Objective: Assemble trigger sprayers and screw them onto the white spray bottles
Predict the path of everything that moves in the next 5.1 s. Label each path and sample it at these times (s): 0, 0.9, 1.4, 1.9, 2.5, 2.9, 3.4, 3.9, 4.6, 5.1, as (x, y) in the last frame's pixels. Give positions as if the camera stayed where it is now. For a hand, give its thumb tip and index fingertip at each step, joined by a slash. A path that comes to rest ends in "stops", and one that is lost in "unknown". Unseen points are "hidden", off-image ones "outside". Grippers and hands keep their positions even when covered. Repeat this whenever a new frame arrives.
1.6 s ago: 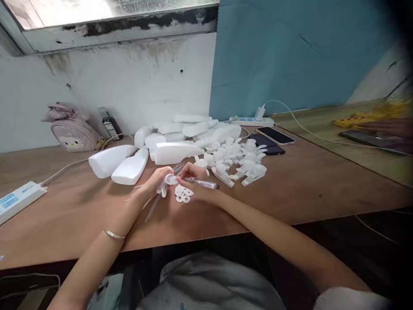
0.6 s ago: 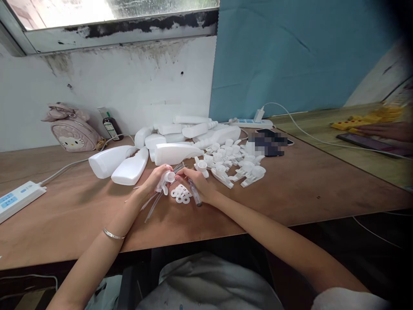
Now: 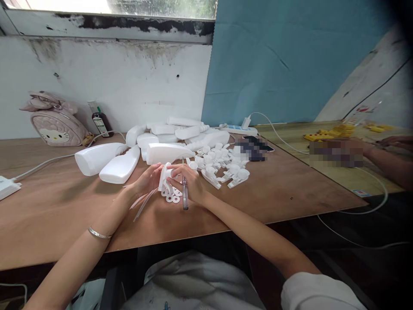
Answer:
white trigger sprayer head: (165, 178) (266, 174) hidden hidden (253, 171) stops
clear-handled screwdriver: (185, 191) (275, 167) (267, 171) (257, 175) (192, 205) stops
white trigger sprayer head: (192, 164) (192, 164) (192, 164) (192, 164) (192, 164) (189, 169) (185, 170) (177, 176) (178, 174) (177, 180)
white ring washer: hidden hidden hidden hidden hidden (168, 180) (170, 179) (171, 173) (177, 170) (176, 175)
left hand: (162, 164)/(173, 170) (173, 181)/(173, 178) (172, 179)/(171, 177) (169, 193)/(172, 187) (167, 197)/(165, 192) (169, 184)/(166, 182) (172, 179)/(171, 180) (170, 172)/(165, 173) (174, 178)/(169, 172) (176, 185)/(174, 177)
right hand: (170, 180)/(173, 180) (264, 165)/(271, 167) unknown

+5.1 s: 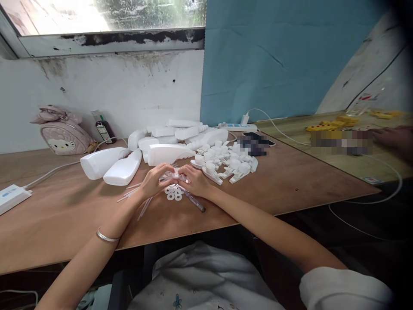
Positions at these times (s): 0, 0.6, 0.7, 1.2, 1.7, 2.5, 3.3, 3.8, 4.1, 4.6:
left hand: (177, 181)/(175, 174) (177, 182)/(174, 175) (176, 182)/(174, 176) (176, 181)/(176, 177) (175, 181)/(177, 175) (176, 182)/(176, 178) (177, 179)/(176, 174) (176, 180)/(177, 175) (176, 178)/(177, 170) (165, 177)/(158, 180)
right hand: (177, 180)/(178, 176) (176, 182)/(177, 177) (177, 183)/(176, 178) (177, 182)/(178, 178) (177, 183)/(178, 178) (177, 183)/(178, 179) (176, 183)/(177, 171) (176, 182)/(175, 170) (176, 179)/(176, 170) (180, 174)/(181, 167)

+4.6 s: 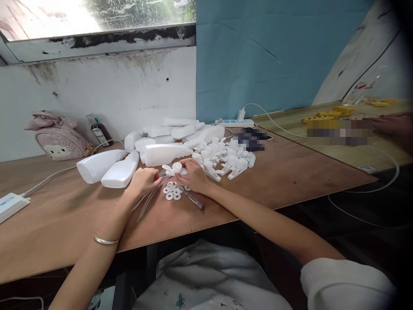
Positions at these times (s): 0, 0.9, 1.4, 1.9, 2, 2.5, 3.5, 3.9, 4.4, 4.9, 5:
thin translucent dip tube: hidden (148, 172) (139, 153) (142, 156) (142, 156) (137, 162) (130, 151) stops
left hand: (163, 177)/(156, 181) (148, 157)/(146, 158) (145, 155)/(142, 156) (165, 171)/(163, 174) (167, 174)/(166, 177) (167, 179)/(166, 178) (148, 156)/(151, 156) (154, 159)/(157, 160) (156, 161)/(159, 162) (167, 168)/(171, 169) (168, 168)/(171, 169)

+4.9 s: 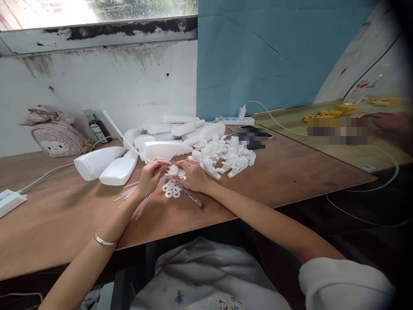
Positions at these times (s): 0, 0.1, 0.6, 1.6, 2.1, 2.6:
thin translucent dip tube: (128, 144) (128, 145) (127, 151) (154, 149) (158, 156) (156, 147)
left hand: (167, 165)/(170, 166) (167, 166)/(170, 167) (169, 168)/(169, 168) (173, 168)/(174, 171) (174, 169)/(175, 173) (173, 169)/(172, 167)

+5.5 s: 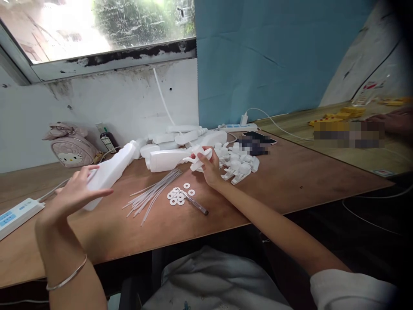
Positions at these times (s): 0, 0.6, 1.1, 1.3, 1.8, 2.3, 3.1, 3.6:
white trigger sprayer head: (201, 160) (200, 165) (199, 167) (199, 165) (192, 166) (190, 172) (219, 186) (200, 162)
thin translucent dip tube: (166, 108) (154, 160) (154, 170) (155, 171) (166, 172) hidden hidden hidden
white spray bottle: hidden (81, 188) (83, 190) (83, 192) (117, 195) (151, 196) (167, 211) (138, 173)
right hand: (199, 153)/(200, 151) (196, 155)/(194, 157) (193, 159)/(192, 160) (192, 159)/(191, 159) (188, 166)/(187, 161) (182, 183)/(182, 173) (211, 198)/(213, 184) (191, 170)/(191, 160)

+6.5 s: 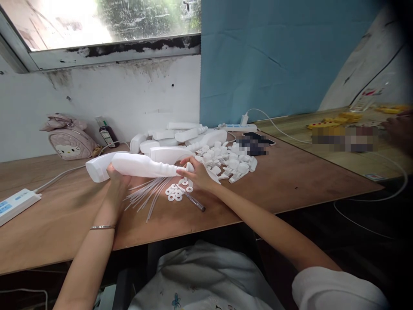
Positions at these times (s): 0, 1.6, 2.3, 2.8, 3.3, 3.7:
white trigger sprayer head: (186, 170) (191, 179) (193, 171) (193, 157) (198, 152) (200, 150)
white spray bottle: (140, 165) (141, 171) (141, 173) (146, 164) (159, 169) (162, 178)
left hand: (116, 160)/(123, 154) (111, 156)/(117, 165) (110, 153)/(113, 168) (118, 156)/(120, 164) (140, 158)/(150, 158) (152, 176)/(163, 168)
right hand: (178, 171)/(182, 165) (181, 164)/(180, 170) (190, 153)/(184, 162) (198, 151)/(191, 156) (202, 145)/(196, 150) (208, 143)/(192, 146)

